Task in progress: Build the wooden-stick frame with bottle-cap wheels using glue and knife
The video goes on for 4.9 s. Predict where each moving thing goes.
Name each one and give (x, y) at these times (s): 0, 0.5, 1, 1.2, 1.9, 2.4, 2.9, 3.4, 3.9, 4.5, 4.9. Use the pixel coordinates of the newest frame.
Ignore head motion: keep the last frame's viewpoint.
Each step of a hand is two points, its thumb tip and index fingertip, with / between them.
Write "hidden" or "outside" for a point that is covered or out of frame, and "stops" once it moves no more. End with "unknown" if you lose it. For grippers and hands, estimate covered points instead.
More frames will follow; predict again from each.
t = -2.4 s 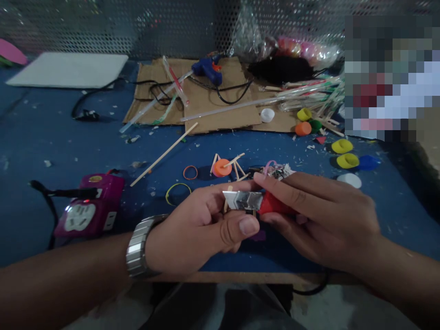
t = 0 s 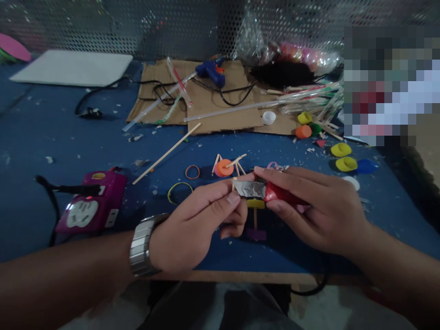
red utility knife: (274, 192) (273, 198) (273, 198) (271, 198) (272, 200) (270, 199) (270, 200) (270, 202) (270, 203) (283, 172) (287, 165)
short wooden stick: (234, 188) (233, 195) (233, 191) (234, 190) (235, 189) (236, 189) (235, 189) (233, 191) (240, 188) (231, 175) (224, 174)
left hand: (246, 191)/(241, 222) (258, 205)/(260, 208) (253, 201)/(248, 223) (251, 199)/(233, 234) (257, 201)/(261, 208) (255, 198)/(230, 239) (254, 197)/(231, 233) (259, 203)/(231, 236) (253, 194)/(230, 233) (240, 174)/(245, 201) (230, 174)/(239, 194)
right hand: (267, 201)/(256, 172) (268, 203)/(256, 173) (268, 205)/(257, 175) (266, 204)/(257, 173) (267, 208)/(258, 174) (266, 206)/(258, 175) (266, 208)/(258, 175) (266, 207)/(257, 174) (267, 206)/(257, 175) (281, 179)/(270, 159) (286, 171)/(275, 154)

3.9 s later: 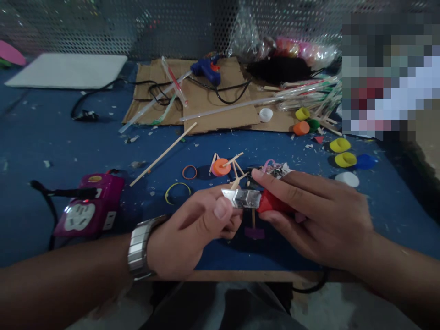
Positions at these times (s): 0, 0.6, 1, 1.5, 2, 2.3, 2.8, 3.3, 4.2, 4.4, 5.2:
red utility knife: (267, 202) (280, 170) (284, 163) (296, 221) (287, 214) (307, 187) (310, 178) (306, 186) (298, 202) (301, 227) (313, 225)
short wooden stick: (234, 188) (227, 174) (219, 174) (235, 199) (241, 201) (260, 173) (267, 162) (259, 173) (249, 212) (252, 237) (260, 240)
wooden-stick frame with orange cap wheel: (227, 167) (227, 167) (227, 167) (227, 167) (227, 167) (227, 167) (227, 175) (234, 179) (238, 206) (235, 223) (239, 234)
left hand: (246, 194)/(226, 233) (235, 174)/(242, 200) (225, 174)/(235, 193) (253, 203)/(264, 189) (254, 207)/(272, 186) (239, 185)/(235, 141) (220, 174)/(231, 155) (233, 174)/(233, 163) (238, 177)/(239, 166) (249, 193)/(250, 176) (264, 217)/(258, 205)
right hand: (264, 205)/(253, 174) (277, 177)/(266, 157) (282, 169)/(271, 151) (263, 205)/(261, 198) (267, 199)/(261, 201) (272, 183)/(273, 183) (277, 173)/(281, 179) (269, 183)/(271, 187) (262, 205)/(261, 207) (267, 215)/(259, 224) (269, 217)/(264, 227)

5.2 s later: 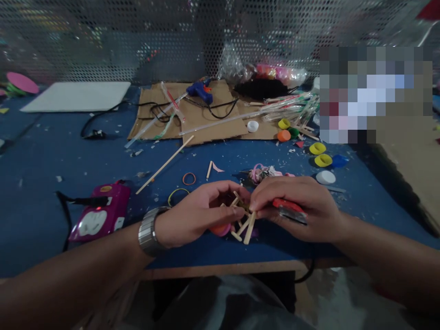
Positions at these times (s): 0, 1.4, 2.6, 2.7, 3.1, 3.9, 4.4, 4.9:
red utility knife: (289, 210) (287, 193) (291, 194) (289, 193) (289, 192) (290, 198) (290, 198) (287, 189)
short wooden stick: (250, 227) (245, 188) (246, 189) stops
wooden-stick frame with orange cap wheel: (232, 220) (220, 194) (218, 187) (218, 188) (221, 190) (220, 190) (220, 192) (222, 199)
left hand: (253, 209)/(249, 202) (243, 186)/(227, 179) (236, 183)/(230, 177) (237, 185)/(228, 176) (238, 191)/(229, 180) (240, 190)/(230, 182) (243, 190)/(229, 183) (248, 189)/(227, 182)
right hand: (257, 209)/(252, 215) (263, 197)/(260, 194) (260, 200)/(260, 194) (259, 198)/(260, 194) (259, 195)/(261, 194) (259, 199)/(257, 198) (259, 204)/(259, 196) (261, 194)/(258, 192)

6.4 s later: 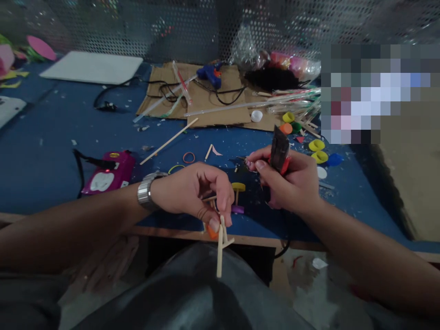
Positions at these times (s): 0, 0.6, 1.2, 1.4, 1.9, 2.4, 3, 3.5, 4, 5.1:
red utility knife: (280, 154) (276, 162) (283, 151) (281, 153) (280, 159) (302, 143) (293, 169) (295, 161) (287, 158) (315, 109)
short wooden stick: (220, 252) (218, 248) (234, 214) (234, 219) (235, 175) (236, 170) (237, 170) (238, 176) (237, 180) (237, 175)
wooden-stick frame with orange cap wheel: (217, 225) (215, 221) (223, 192) (220, 192) (212, 168) (214, 167) (214, 173) stops
left hand: (221, 251)/(216, 212) (227, 235)/(211, 205) (233, 204)/(220, 191) (238, 212)/(224, 201) (227, 173)/(220, 166) (224, 167)/(223, 162) (226, 165)/(225, 163) (227, 171)/(227, 170) (228, 174)/(228, 173) (225, 170)/(225, 168)
right hand: (256, 162)/(248, 162) (253, 167)/(245, 166) (259, 157)/(247, 155) (258, 158)/(246, 155) (257, 162)/(245, 156) (293, 132)/(272, 143) (279, 190)/(278, 168) (278, 174)/(283, 163) (279, 175)/(280, 169) (290, 125)/(292, 124)

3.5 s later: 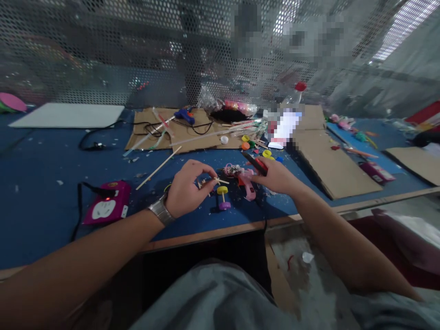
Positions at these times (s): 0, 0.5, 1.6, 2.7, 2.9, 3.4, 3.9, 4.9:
red utility knife: (257, 165) (253, 165) (259, 132) (239, 163) (236, 178) (234, 176) (236, 178) (232, 168)
short wooden stick: (222, 181) (222, 183) (221, 180) (215, 174) (218, 177) (212, 172) (214, 172) (209, 170)
wooden-stick frame with orange cap wheel: (207, 184) (207, 185) (206, 184) (205, 178) (207, 180) (207, 177) (207, 179) (203, 175)
left hand: (214, 178)/(213, 178) (215, 181)/(214, 180) (212, 178)/(211, 176) (209, 173)/(207, 170) (210, 175)/(209, 171) (206, 172)/(207, 171) (210, 174)/(208, 173) (205, 170)/(208, 166)
right hand: (249, 176)/(250, 169) (250, 178)/(250, 174) (247, 143)/(249, 143) (226, 162)/(224, 163) (225, 169)/(223, 170) (221, 172)/(218, 171) (220, 174)/(220, 175) (226, 171)/(216, 163)

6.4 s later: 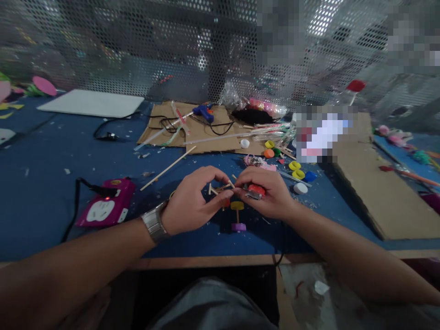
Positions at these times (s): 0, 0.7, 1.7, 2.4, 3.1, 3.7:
red utility knife: (255, 192) (265, 198) (270, 203) (272, 198) stops
left hand: (234, 192)/(230, 186) (228, 182)/(225, 186) (226, 188)/(227, 188) (231, 197)/(228, 197) (231, 195)/(227, 192) (241, 206)/(231, 188)
right hand: (237, 191)/(236, 192) (239, 189)/(241, 185) (243, 190)/(238, 189) (245, 185)/(242, 185) stops

